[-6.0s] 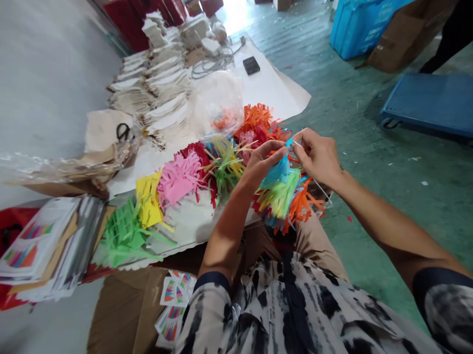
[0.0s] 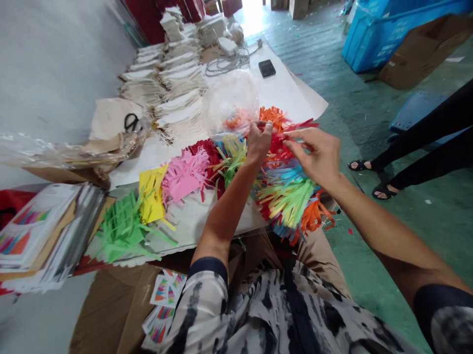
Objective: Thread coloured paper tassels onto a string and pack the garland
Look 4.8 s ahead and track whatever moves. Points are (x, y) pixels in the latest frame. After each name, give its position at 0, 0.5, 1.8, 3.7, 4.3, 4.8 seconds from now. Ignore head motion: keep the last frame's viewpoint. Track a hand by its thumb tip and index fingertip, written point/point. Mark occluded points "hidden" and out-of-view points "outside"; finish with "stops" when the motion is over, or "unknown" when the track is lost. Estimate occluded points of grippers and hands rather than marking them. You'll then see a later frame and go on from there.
blue paper tassel: (287, 174) (287, 174) (287, 174) (313, 168) (300, 170) (300, 170)
red paper tassel: (281, 143) (281, 156) (280, 158) (282, 155) (286, 160) (286, 160)
light pink paper tassel: hidden hidden hidden (260, 143) (258, 143) (248, 124)
left hand: (269, 121)/(266, 122) (299, 144)/(294, 144) (292, 133)/(287, 144) (313, 163)/(315, 160) (263, 161)/(270, 165) (254, 118)/(254, 116)
right hand: (286, 142)/(282, 138) (291, 138)/(294, 138) (297, 143)/(297, 115) unknown

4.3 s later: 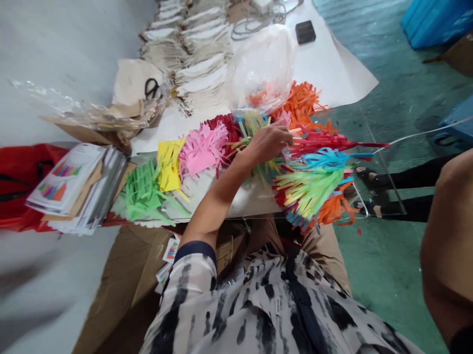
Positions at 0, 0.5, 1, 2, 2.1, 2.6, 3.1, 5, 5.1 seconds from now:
light pink paper tassel: (283, 123) (276, 98) (332, 135) (334, 150) (333, 145) (335, 146) (321, 161) (329, 141) (329, 141)
pale yellow paper tassel: (251, 131) (251, 131) (251, 131) (251, 131) (251, 131) (251, 131) (251, 131) (253, 132) (272, 132)
left hand: (286, 143)/(293, 149) (287, 89)/(286, 88) (353, 135)/(348, 136) (361, 126)/(344, 135) (353, 117)/(342, 132) (362, 115)/(346, 131) (350, 139)/(350, 141) (284, 131)/(284, 135) (280, 108)/(279, 110)

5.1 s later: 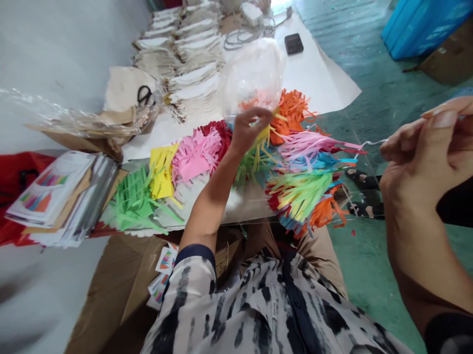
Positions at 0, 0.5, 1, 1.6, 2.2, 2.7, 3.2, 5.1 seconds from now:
pale yellow paper tassel: (262, 140) (300, 141) (307, 151) (310, 152) (306, 153) (308, 150) stops
left hand: (270, 115)/(270, 118) (319, 119)/(313, 120) (324, 134)/(322, 131) (324, 136)/(320, 139) (321, 139)/(320, 137) (324, 137)/(322, 136) (323, 138)/(318, 138) (314, 139)/(309, 131)
right hand: (459, 108)/(429, 117) (343, 122)/(344, 116) (330, 127)/(328, 131) (324, 132)/(325, 137) (322, 133)/(325, 136) (326, 131)/(326, 134) (321, 137)/(327, 140) (319, 143)/(320, 149)

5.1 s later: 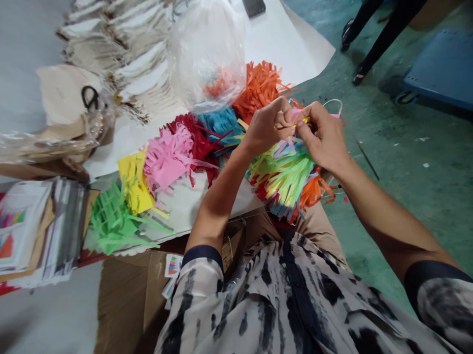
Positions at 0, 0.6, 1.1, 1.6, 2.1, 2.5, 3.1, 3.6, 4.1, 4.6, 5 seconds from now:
white string with multicoloured tassels: (288, 180) (292, 176) (289, 181) (286, 186) (285, 189) (282, 185) (279, 185) (281, 183) (277, 188) stops
pale yellow paper tassel: (277, 133) (272, 117) (264, 130) stops
light green paper tassel: (260, 164) (260, 164) (260, 164) (252, 157) (249, 161) (254, 165) (259, 164) (256, 160) (253, 157) (258, 158) (257, 156)
left hand: (290, 116)/(283, 108) (311, 121)/(308, 115) (261, 113)/(256, 118) (238, 167)/(240, 159) (251, 149)/(251, 150) (269, 148)/(260, 143) (271, 147)/(265, 142) (268, 144)/(259, 147) (265, 134)/(259, 136) (277, 140)/(266, 141) (274, 141)/(265, 139)
right hand: (294, 121)/(298, 127) (436, 31)/(419, 31) unknown

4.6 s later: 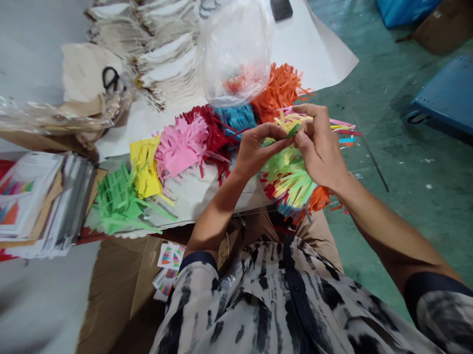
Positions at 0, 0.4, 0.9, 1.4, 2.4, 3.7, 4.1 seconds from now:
left hand: (297, 139)/(285, 139) (295, 138)/(285, 137) (288, 133)/(280, 133) (291, 139)/(281, 136) (295, 140)/(284, 138) (291, 144)/(288, 145) (295, 147)/(292, 141)
right hand: (294, 135)/(290, 113) (298, 138)/(293, 120) (302, 132)/(300, 109) (299, 136)/(298, 114) (299, 135)/(297, 114) (292, 142)/(289, 129) (293, 136)/(293, 137)

